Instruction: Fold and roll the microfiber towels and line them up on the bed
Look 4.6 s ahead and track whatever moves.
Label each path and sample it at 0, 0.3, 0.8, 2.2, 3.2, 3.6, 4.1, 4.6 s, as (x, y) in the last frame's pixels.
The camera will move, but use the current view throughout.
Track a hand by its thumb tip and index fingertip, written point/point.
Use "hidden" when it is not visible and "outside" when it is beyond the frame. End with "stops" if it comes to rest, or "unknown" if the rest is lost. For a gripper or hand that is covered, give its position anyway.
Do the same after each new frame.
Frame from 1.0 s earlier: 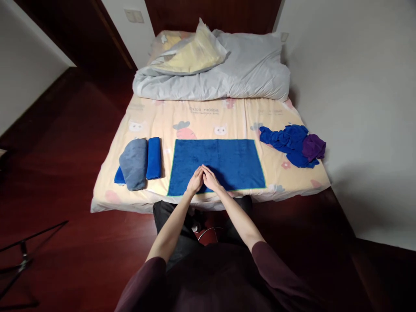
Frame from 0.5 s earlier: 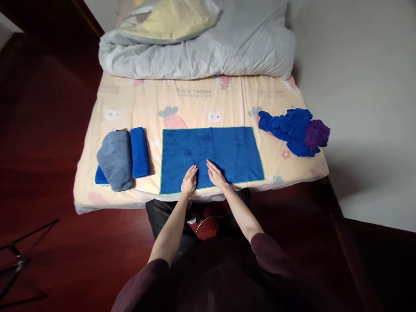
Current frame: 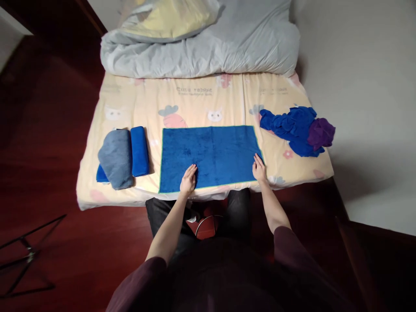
left hand: (194, 174)/(199, 167) (198, 172)/(202, 164) (229, 167)/(234, 160) (170, 170)/(169, 160) (172, 169)/(170, 160) (218, 157)/(220, 148) (187, 139)/(184, 131) (176, 135)/(170, 128)
right hand: (255, 163)/(253, 155) (254, 163)/(253, 155) (254, 163)/(252, 155) (200, 159)/(196, 151) (245, 146)/(245, 139) stops

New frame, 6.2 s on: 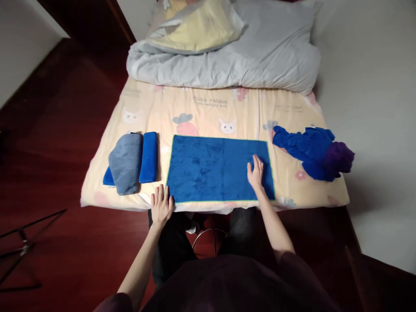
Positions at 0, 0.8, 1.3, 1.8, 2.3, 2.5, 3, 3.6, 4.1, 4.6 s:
blue microfiber towel with green trim: (220, 168) (220, 168) (220, 168) (220, 168) (220, 169) (220, 170) (221, 170) (223, 178) (229, 179) (221, 198)
left hand: (172, 197)/(167, 186) (175, 218)/(174, 204) (173, 212)/(175, 204) (209, 159)/(212, 158) (224, 140)/(227, 139) (225, 139)/(227, 138) (227, 135)/(227, 132) (216, 122)/(219, 120) (167, 139)/(168, 126) (116, 186)/(125, 166)
right hand: (250, 163)/(252, 155) (222, 204)/(225, 205) (223, 202)/(224, 206) (225, 203)/(222, 203) (218, 205)/(217, 196) (222, 202)/(219, 197) (223, 205)/(218, 200) (249, 217)/(243, 216) (305, 204)/(293, 192) (325, 204)/(317, 187)

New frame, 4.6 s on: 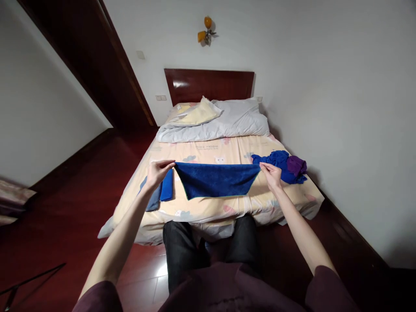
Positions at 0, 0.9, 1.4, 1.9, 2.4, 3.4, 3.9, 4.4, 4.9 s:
blue microfiber towel with green trim: (217, 179) (212, 175) (210, 169) (213, 191) (214, 192) (214, 194) (214, 193) (214, 193) (213, 188)
left hand: (177, 163)/(176, 162) (181, 159)/(177, 159) (179, 180)/(178, 177) (189, 210)/(186, 208) (188, 213)/(184, 213) (191, 179)/(192, 179) (192, 176)/(193, 177) (193, 181)/(193, 180) (201, 178)/(200, 173)
right hand: (260, 165)/(260, 163) (242, 155)/(244, 155) (244, 174)/(247, 174) (241, 201)/(245, 202) (243, 205)/(250, 207) (231, 176)/(235, 177) (233, 174)/(235, 176) (232, 178)/(234, 177) (222, 176)/(222, 172)

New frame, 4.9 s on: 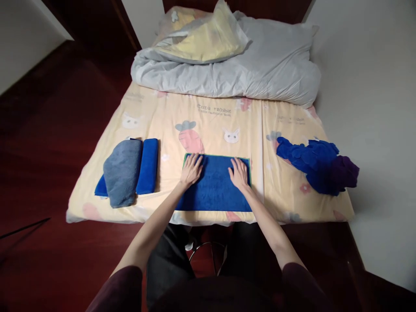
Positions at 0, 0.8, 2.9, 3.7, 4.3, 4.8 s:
blue microfiber towel with green trim: (215, 182) (215, 182) (216, 190) stops
left hand: (200, 166)/(200, 156) (199, 194)/(195, 181) (178, 211)/(177, 207) (174, 208)/(172, 208) (172, 206)/(173, 206) (172, 205)/(172, 205)
right hand: (232, 168)/(233, 160) (237, 192)/(241, 181) (250, 215)/(252, 211) (250, 213)/(255, 213) (252, 211)/(255, 216) (251, 208)/(254, 212)

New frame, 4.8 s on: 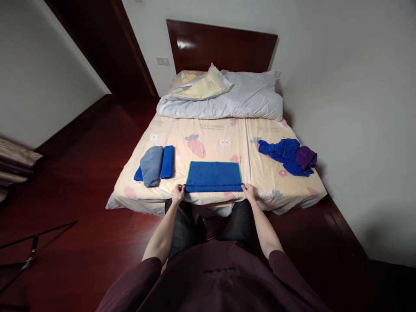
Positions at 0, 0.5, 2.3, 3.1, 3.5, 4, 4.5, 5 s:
left hand: (184, 186)/(184, 187) (192, 191)/(196, 187) (187, 187)/(186, 190) (191, 194)/(195, 188) (190, 191)/(196, 186) (187, 192)/(194, 188) (186, 188)/(188, 187) (185, 189)/(186, 187)
right hand: (240, 185)/(243, 188) (236, 189)/(231, 185) unknown

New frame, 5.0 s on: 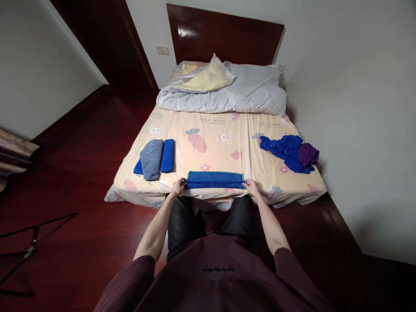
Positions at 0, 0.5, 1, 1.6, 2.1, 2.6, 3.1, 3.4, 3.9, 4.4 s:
left hand: (186, 183)/(187, 182) (185, 183)/(187, 181) (193, 184)/(195, 180) (194, 189)/(200, 181) (190, 182)/(196, 179) (190, 180)/(191, 177) (190, 175)/(188, 175) (191, 174)/(189, 174) (206, 181)/(204, 183) unknown
right hand: (241, 183)/(242, 182) (240, 182)/(242, 182) (240, 181)/(236, 179) (238, 188)/(232, 181) (239, 183)/(234, 180) (238, 180)/(239, 180) (238, 176)/(241, 179) (239, 178)/(242, 178) (239, 180)/(231, 176) (238, 182)/(232, 172)

